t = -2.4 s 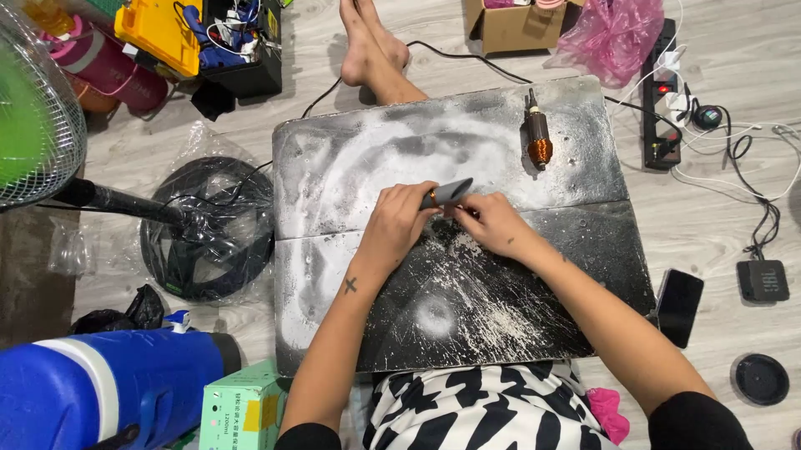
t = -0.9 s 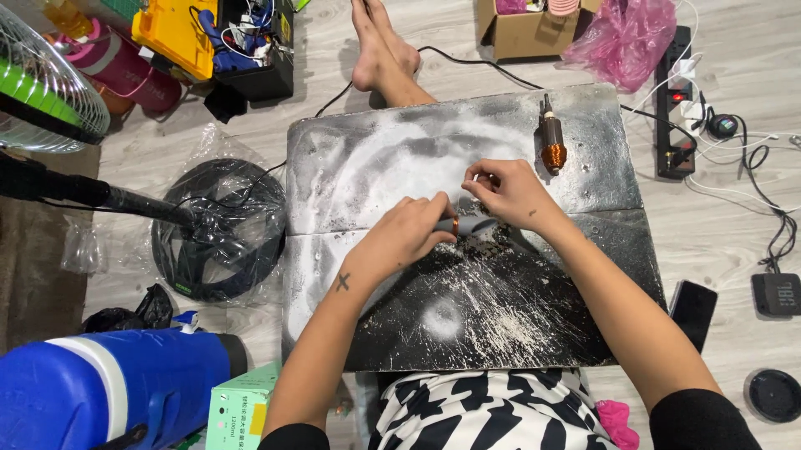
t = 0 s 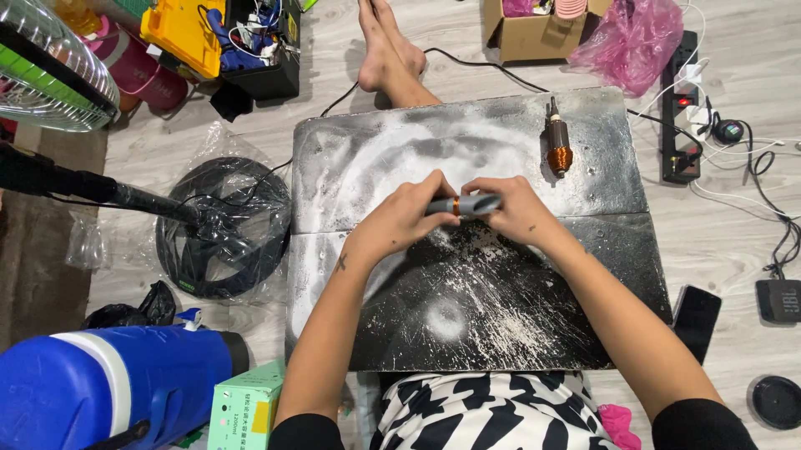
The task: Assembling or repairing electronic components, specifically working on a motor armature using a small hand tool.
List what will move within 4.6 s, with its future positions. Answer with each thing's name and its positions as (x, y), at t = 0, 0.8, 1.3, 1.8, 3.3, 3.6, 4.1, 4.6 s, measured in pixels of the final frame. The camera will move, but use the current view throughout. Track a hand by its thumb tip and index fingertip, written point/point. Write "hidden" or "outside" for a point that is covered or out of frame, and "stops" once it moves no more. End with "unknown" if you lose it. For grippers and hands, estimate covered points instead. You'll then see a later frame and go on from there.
gray plastic pipe with copper wire windings: (451, 206) (436, 189) (454, 227) (455, 195) (467, 222) (468, 213) (466, 207) (466, 207)
left hand: (456, 222)/(450, 198) (444, 203)/(434, 181) (459, 241)/(454, 220) (460, 210)/(455, 191) (465, 230)/(464, 214) (470, 226)/(468, 208) (465, 218)/(466, 197) (464, 216)/(462, 195)
right hand: (475, 204)/(462, 194) (461, 214)/(458, 209) (477, 207)/(472, 199) (474, 212)/(471, 204) (486, 202)/(486, 197) (481, 210)/(482, 204) (485, 210)/(480, 195) (484, 206)/(487, 198)

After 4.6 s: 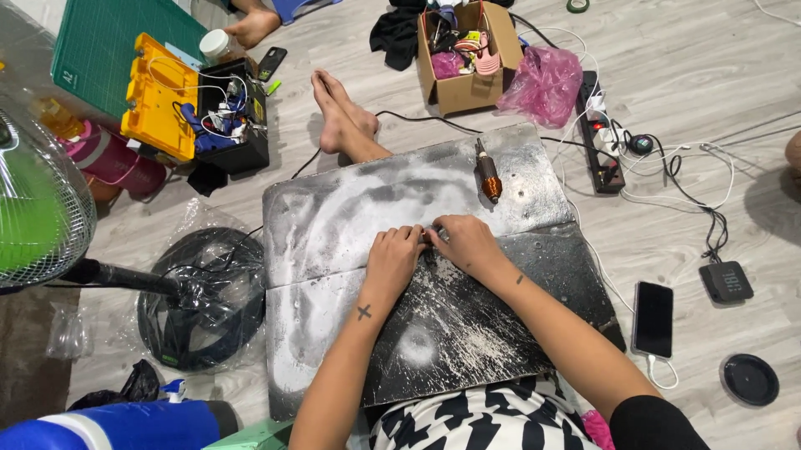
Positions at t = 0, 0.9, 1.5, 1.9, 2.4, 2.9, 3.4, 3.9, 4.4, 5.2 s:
gray plastic pipe with copper wire windings: (423, 236) (404, 218) (425, 242) (423, 240) (398, 216) (410, 242) (413, 237) (397, 231) (417, 268) (391, 232)
left hand: (422, 245)/(418, 226) (411, 227)/(399, 208) (428, 247)/(425, 227) (423, 247)/(419, 230) (400, 222)/(391, 205) (411, 253)/(413, 231) (410, 244)/(404, 228) (401, 242)/(396, 219) (418, 280)/(413, 260) (399, 242)/(390, 229)
right hand: (435, 233)/(437, 225) (423, 235)/(420, 234) (440, 215)/(436, 211) (434, 223)/(433, 222) (419, 235)/(415, 232) (427, 224)/(423, 221) (421, 238)/(417, 240) (419, 240)/(422, 240) (432, 232)/(428, 230) (419, 246)/(416, 244)

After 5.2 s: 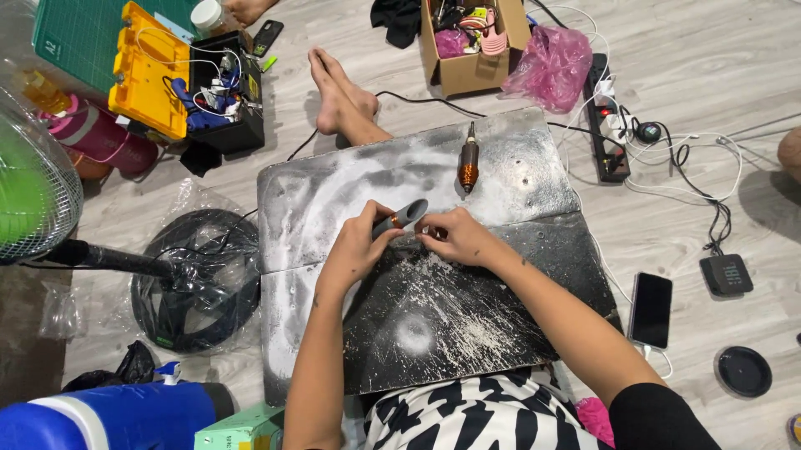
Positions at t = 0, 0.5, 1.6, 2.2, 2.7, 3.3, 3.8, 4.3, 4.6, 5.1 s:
gray plastic pipe with copper wire windings: (393, 222) (411, 259) (396, 223) (398, 249) (409, 219) (398, 195) (405, 194) (397, 196) (402, 191) (388, 201)
left hand: (402, 234)/(392, 219) (418, 272)/(416, 256) (398, 231)/(394, 214) (386, 216)/(410, 210) (421, 228)/(421, 200) (408, 191)/(408, 174) (401, 190)/(408, 177) (407, 206)/(405, 193) (407, 194)/(398, 182) (377, 198)/(388, 190)
right hand: (422, 237)/(418, 235) (430, 231)/(426, 228) (414, 233)/(401, 222) (422, 228)/(409, 216) (423, 223)/(418, 203) (429, 202)/(427, 201) (429, 208)/(422, 202) (421, 208)/(425, 210) stops

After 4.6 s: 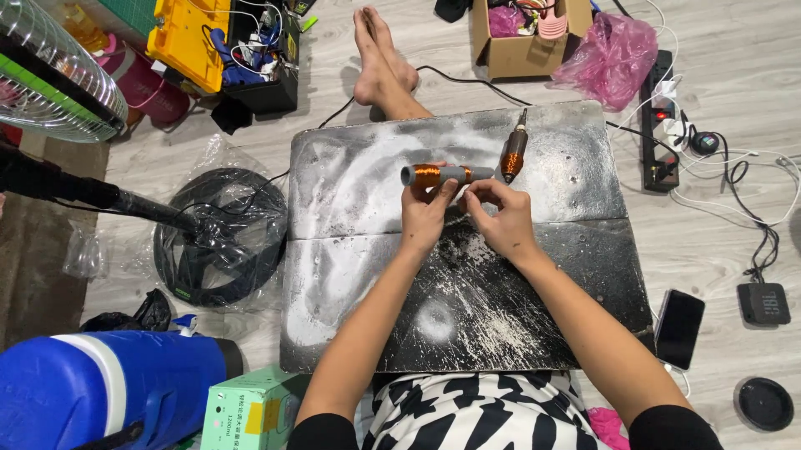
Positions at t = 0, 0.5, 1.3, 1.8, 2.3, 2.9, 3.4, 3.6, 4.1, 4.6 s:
gray plastic pipe with copper wire windings: (447, 175) (434, 184) (441, 175) (444, 197) (432, 172) (434, 184) (442, 171) (438, 181) (435, 194) (442, 179)
left hand: (452, 179)/(443, 165) (423, 180)/(434, 173) (440, 178)/(430, 166) (446, 195)/(455, 185) (443, 178)/(433, 162) (441, 189)/(443, 177) (446, 174)/(436, 158) (430, 179)/(433, 167) (443, 207)/(439, 190) (459, 185)/(449, 171)
right hand: (466, 193)/(464, 193) (462, 195)/(464, 196) (459, 201)/(456, 202) (472, 193)/(471, 195) (450, 209)/(452, 208) (475, 189)/(476, 190) (452, 205)/(452, 204) (452, 203)/(450, 205) (464, 202)/(464, 201) (461, 199)/(455, 199)

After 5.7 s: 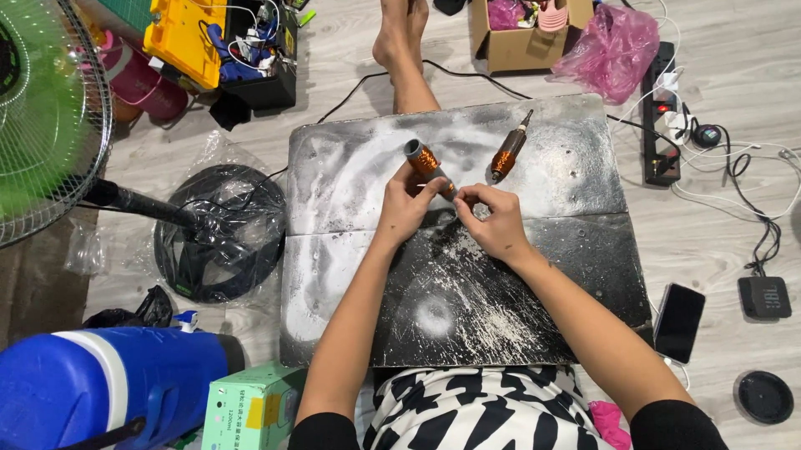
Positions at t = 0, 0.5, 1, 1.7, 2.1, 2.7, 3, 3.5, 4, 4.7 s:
gray plastic pipe with copper wire windings: (431, 170) (435, 184) (432, 168) (434, 183) (438, 170) (434, 177) (432, 178) (437, 183) (446, 176) (438, 179)
left hand: (446, 180)/(437, 164) (432, 179)/(441, 171) (446, 173)/(431, 166) (447, 189)/(438, 177) (439, 170)/(435, 158) (446, 193)/(440, 174) (454, 180)/(440, 166) (463, 184)/(440, 176) (442, 197)/(454, 174) (434, 185)/(435, 164)
right hand: (453, 199)/(456, 202) (451, 197)/(449, 199) (453, 201)/(453, 199) (474, 183)/(475, 185) (446, 204)/(442, 201) (462, 190)/(466, 193) (457, 193)/(457, 183) (457, 193)/(458, 178) (459, 186)/(465, 173) (448, 202)/(444, 188)

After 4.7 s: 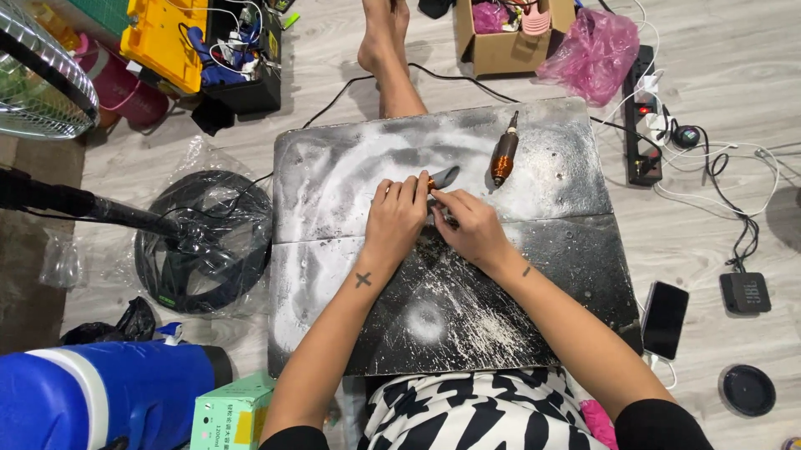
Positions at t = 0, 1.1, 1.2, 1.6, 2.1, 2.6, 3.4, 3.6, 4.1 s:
gray plastic pipe with copper wire windings: (427, 185) (262, 158) (254, 156) (330, 179) (393, 191) (433, 243) (428, 225) (430, 260) (430, 234)
motor armature with copper coils: (504, 153) (531, 168) (532, 170) (538, 177) stops
left hand: (422, 190)/(424, 170) (269, 166)/(248, 146) (262, 166)/(238, 146) (328, 180)/(323, 163) (385, 191)/(388, 174) (423, 246)/(428, 225) (427, 239)/(428, 211) (429, 272)/(432, 245) (427, 244)/(433, 218)
right hand: (438, 208)/(432, 194) (541, 176)/(540, 155) (541, 179)/(539, 157) (487, 173)/(484, 150) (427, 221)/(423, 216) (450, 193)/(447, 191) (451, 227)/(445, 218) (452, 227)/(447, 223) (495, 269)/(484, 257)

